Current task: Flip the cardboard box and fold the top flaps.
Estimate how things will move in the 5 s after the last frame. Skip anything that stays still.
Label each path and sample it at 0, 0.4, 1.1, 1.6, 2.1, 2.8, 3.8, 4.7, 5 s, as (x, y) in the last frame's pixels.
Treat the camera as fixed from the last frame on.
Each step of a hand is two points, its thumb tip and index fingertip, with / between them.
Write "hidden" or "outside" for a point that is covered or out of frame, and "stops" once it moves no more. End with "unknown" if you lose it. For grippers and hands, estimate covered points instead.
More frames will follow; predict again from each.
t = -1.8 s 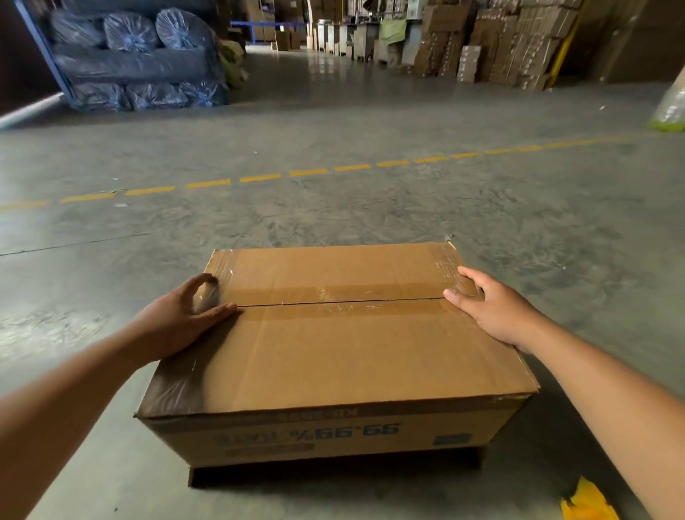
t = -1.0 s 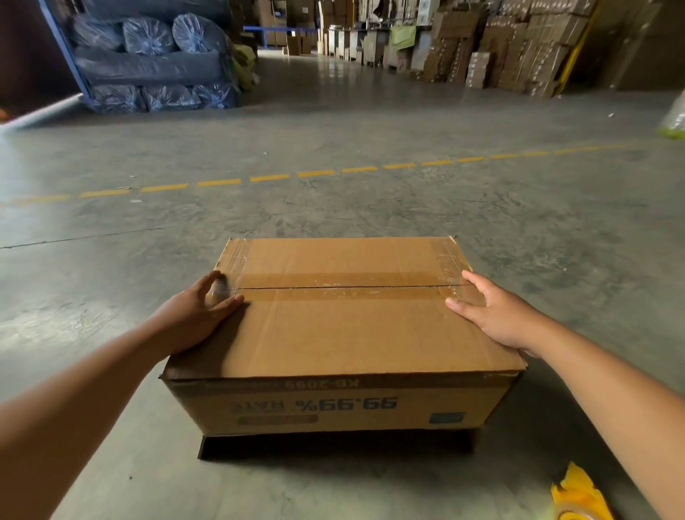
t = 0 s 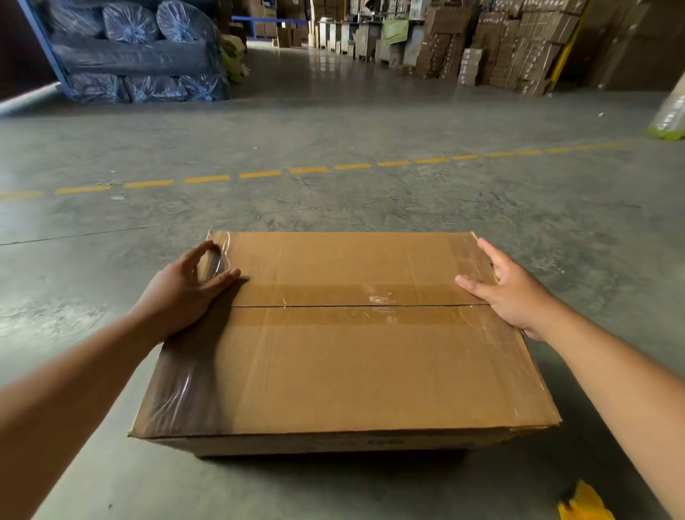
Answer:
brown cardboard box: (345, 341) (338, 327) (334, 363) (330, 373) (334, 368) (339, 361) (311, 361) (282, 346) (278, 348)
left hand: (241, 270)/(218, 244) (211, 279)/(147, 210) (208, 344)/(140, 277) (201, 389)/(166, 335) (193, 333)/(178, 306) (221, 310)/(190, 280) (193, 442)/(101, 390) (188, 471)/(105, 439) (196, 480)/(105, 446)
right hand: (452, 278)/(475, 234) (477, 283)/(539, 212) (448, 354)/(504, 278) (438, 389)/(471, 339) (458, 330)/(455, 314) (437, 305)/(445, 282) (402, 403)/(453, 344) (374, 423)/(417, 376) (368, 439)/(415, 386)

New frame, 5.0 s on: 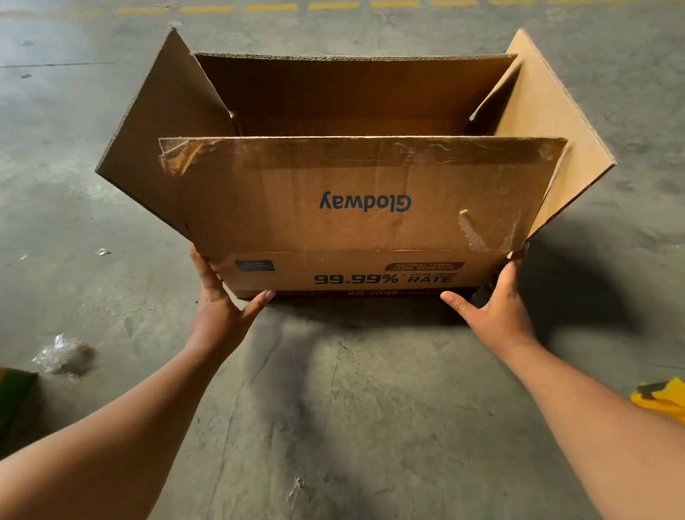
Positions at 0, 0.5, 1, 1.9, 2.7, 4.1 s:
brown cardboard box: (362, 182) (368, 183) (363, 174) (349, 177) (363, 171) (351, 151)
left hand: (272, 292)/(192, 242) (258, 284)/(194, 222) (183, 181)/(136, 148) (152, 168)/(144, 133) (228, 163)/(147, 96) (278, 152)/(260, 77)
right hand: (444, 293)/(507, 254) (465, 274)/(521, 240) (431, 184)/(454, 137) (344, 191)/(337, 187) (330, 139)/(330, 101) (311, 72)/(330, 9)

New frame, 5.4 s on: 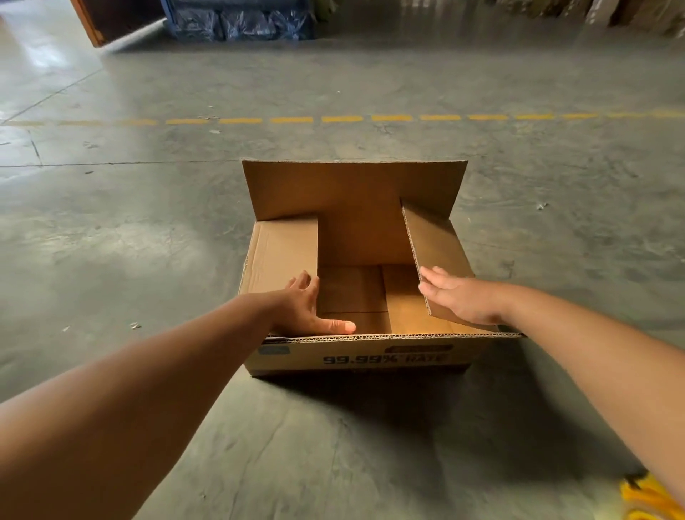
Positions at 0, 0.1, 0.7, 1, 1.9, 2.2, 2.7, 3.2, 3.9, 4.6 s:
brown cardboard box: (361, 279) (358, 280) (360, 295) (362, 306) (346, 302) (345, 298) (357, 293) (360, 293) (361, 291) (366, 298)
left hand: (354, 328)/(320, 275) (351, 329)/(320, 275) (338, 340)/(312, 288) (336, 342)/(311, 292) (275, 325)/(267, 315) (212, 244)/(245, 283) (288, 316)/(286, 282) (313, 307)/(296, 269) (336, 292)/(324, 257) (339, 299)/(321, 263)
right hand: (417, 284)/(418, 266) (414, 299)/(415, 273) (405, 332)/(416, 294) (403, 331)/(415, 297) (314, 378)/(301, 331) (321, 291)/(327, 282) (331, 311)/(341, 281) (358, 221)/(369, 203) (361, 282)/(365, 253) (361, 287)/(376, 261)

